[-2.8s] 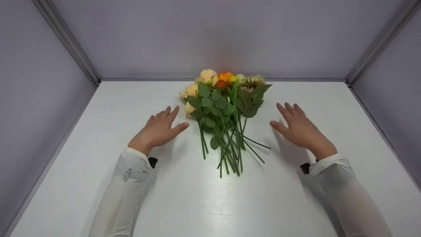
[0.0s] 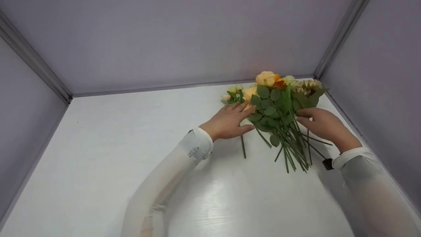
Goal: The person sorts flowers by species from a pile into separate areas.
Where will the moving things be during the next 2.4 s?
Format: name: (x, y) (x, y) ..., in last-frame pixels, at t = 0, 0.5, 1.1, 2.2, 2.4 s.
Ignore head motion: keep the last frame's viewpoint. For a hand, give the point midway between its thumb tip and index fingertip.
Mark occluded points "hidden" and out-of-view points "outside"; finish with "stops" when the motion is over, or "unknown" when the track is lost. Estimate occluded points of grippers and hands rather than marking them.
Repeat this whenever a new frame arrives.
peach rose with leafy stem: (274, 109) (276, 110) (277, 110) (278, 105) (273, 98)
left hand: (254, 116) (185, 122) unknown
right hand: (295, 116) (290, 128) (288, 134) (286, 123) (279, 119)

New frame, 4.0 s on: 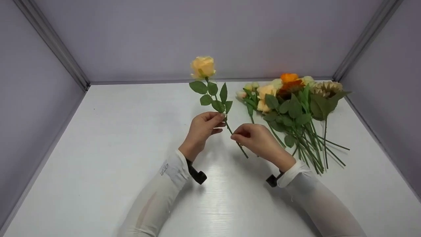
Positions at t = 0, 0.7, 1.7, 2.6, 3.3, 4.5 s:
peach rose with leafy stem: (219, 105) (130, 107) (117, 111) (116, 114) stops
beige sunflower: (326, 117) (326, 117) (326, 117) (326, 117) (325, 118) (309, 82)
left hand: (224, 115) (132, 112) (110, 114) (198, 104) (197, 111) (211, 115)
right hand: (232, 136) (244, 123) (246, 124) (331, 109) (323, 127) (300, 99)

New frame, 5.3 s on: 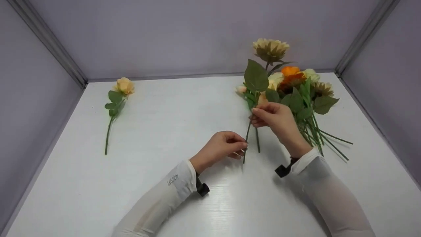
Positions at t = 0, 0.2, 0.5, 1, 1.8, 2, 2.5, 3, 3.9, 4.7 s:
beige sunflower: (258, 94) (257, 95) (254, 97) (238, 95) (175, 103) (174, 103) stops
left hand: (247, 144) (247, 144) (247, 146) (232, 139) (172, 132) (171, 133) (178, 116) (222, 109) (234, 124) unknown
right hand: (253, 109) (252, 110) (250, 111) (257, 103) (259, 102) (261, 102) (277, 94) (317, 87) (318, 111) (317, 120)

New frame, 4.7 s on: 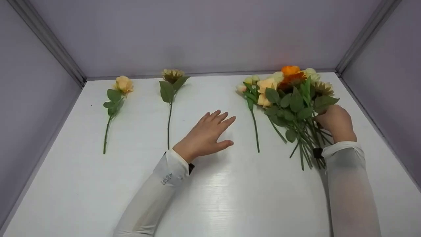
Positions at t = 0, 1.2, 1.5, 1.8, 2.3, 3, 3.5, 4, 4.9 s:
yellow tulip: (309, 101) (300, 70) (258, 83) (255, 86) (248, 91) (222, 106) stops
right hand: (317, 120) (289, 96) (254, 110) (249, 113) (247, 113) (274, 95) (284, 90) (321, 79) (311, 98)

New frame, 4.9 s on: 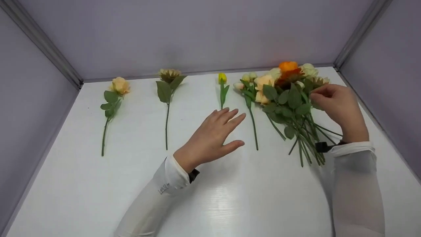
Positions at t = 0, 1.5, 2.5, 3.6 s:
peach rose with leafy stem: (284, 103) (295, 95) (275, 79) (258, 87)
left hand: (244, 128) (251, 145) (247, 131) (245, 137)
right hand: (309, 94) (306, 114) (267, 98) (252, 105)

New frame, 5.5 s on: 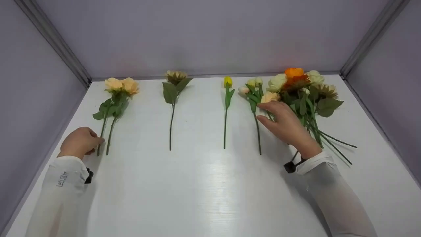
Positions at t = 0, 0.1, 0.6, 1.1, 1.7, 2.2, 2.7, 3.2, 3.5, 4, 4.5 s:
dark orange sunflower: (301, 100) (301, 100) (301, 100) (301, 100) (300, 105) (302, 105) (315, 96) (313, 83) (288, 88) (271, 95) (266, 97)
right hand: (258, 110) (266, 105) (311, 96) (308, 118) (308, 126) (308, 125) (314, 109) (311, 96) (282, 100) (265, 107) (262, 109)

